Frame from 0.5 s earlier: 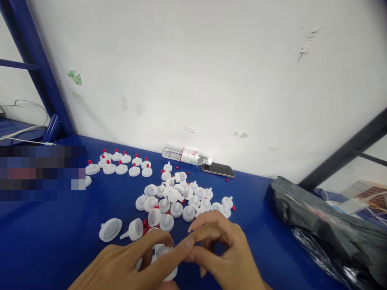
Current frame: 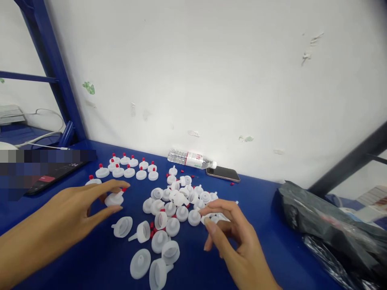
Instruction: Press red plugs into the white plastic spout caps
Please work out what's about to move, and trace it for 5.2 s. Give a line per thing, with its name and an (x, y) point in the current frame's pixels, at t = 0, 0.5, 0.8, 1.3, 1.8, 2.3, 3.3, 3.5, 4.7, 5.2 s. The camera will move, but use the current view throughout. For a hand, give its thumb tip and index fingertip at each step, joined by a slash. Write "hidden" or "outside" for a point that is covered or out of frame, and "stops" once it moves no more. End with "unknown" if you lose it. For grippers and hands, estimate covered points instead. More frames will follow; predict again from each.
white spout cap: (114, 199) (110, 193) (108, 193) stops
white spout cap: (123, 227) (123, 227) (123, 227) (123, 227) (123, 227) (121, 225) (129, 199) (131, 204) (165, 257) (141, 225)
small red plug: hidden hidden hidden hidden hidden hidden (208, 224) (204, 227) (189, 249) (157, 215)
left hand: (123, 202)/(126, 187) (115, 194)/(115, 186) (115, 191)/(114, 184) (108, 184)/(109, 183) (109, 184)/(109, 182) (122, 230)/(130, 214) (134, 210)/(138, 189) (142, 215)/(146, 200) (165, 260)/(184, 242) unknown
right hand: (207, 219)/(205, 212) (208, 217)/(203, 216) (208, 219)/(202, 218) (208, 223)/(202, 222) (204, 225)/(199, 225) (208, 225)/(199, 229) (211, 225)/(213, 232) (206, 228)/(203, 229) (183, 261)/(185, 253) (183, 269)/(186, 264)

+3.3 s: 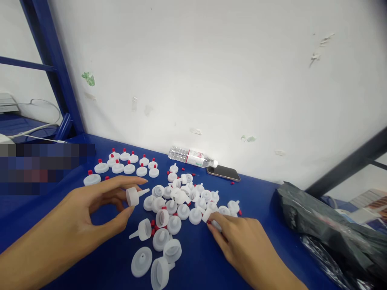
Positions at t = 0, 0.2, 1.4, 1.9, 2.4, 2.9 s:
white spout cap: (133, 196) (134, 201) (170, 257) (144, 223) (126, 199) (121, 201)
small red plug: (209, 222) (205, 226) (193, 247) (159, 212) (135, 188) (122, 192)
left hand: (136, 207)/(139, 186) (144, 213)/(148, 197) (168, 258)/(188, 241) unknown
right hand: (213, 224)/(214, 231) (208, 226)/(204, 227) (186, 260)/(188, 252) (187, 268)/(189, 263) (202, 227)/(196, 225) (209, 216)/(200, 216)

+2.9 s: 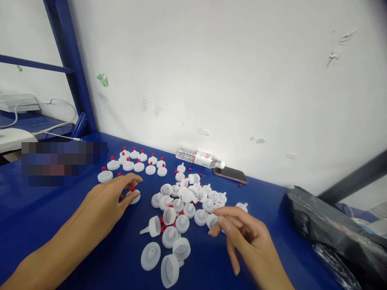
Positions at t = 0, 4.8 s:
white spout cap: (134, 197) (136, 178)
small red plug: (133, 188) (136, 171)
right hand: (220, 216)/(209, 216) (198, 253)/(205, 236)

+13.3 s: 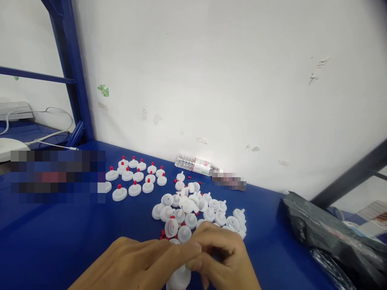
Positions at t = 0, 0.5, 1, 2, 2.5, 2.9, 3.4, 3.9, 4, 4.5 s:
white spout cap: hidden (126, 207) (118, 206) (104, 203) stops
white spout cap: hidden (176, 280) (176, 280) (176, 280) (176, 280) (176, 279) (175, 279) (185, 253) (190, 236) (191, 225)
small red plug: hidden hidden hidden hidden hidden hidden hidden hidden (164, 233) (172, 231)
right hand: (180, 268)/(178, 259) (208, 215)/(201, 234) (209, 214)/(202, 235) (224, 198)/(214, 208) (218, 200)/(207, 207) (175, 285)/(176, 276) outside/(173, 272) (181, 270)/(188, 260) (188, 242)/(193, 244) (192, 228)/(186, 212)

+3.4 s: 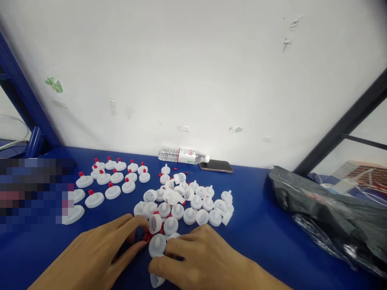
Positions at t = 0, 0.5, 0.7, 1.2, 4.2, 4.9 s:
white spout cap: (157, 277) (160, 252) (168, 232) (168, 220) (116, 207) (116, 208)
white spout cap: (157, 246) (157, 246) (157, 246) (157, 246) (157, 246) (143, 283)
small red plug: hidden hidden (144, 232) (145, 232) (115, 200) (114, 200)
left hand: (141, 234)/(148, 234) (139, 233)/(142, 243) (141, 231)/(146, 236) (147, 230)/(159, 229) (121, 206)/(124, 191) (142, 231)/(150, 237)
right hand: outside/(155, 271) (150, 273)/(165, 258) (161, 241)/(171, 239) (166, 223)/(163, 208) (148, 270)/(152, 238) outside/(149, 281)

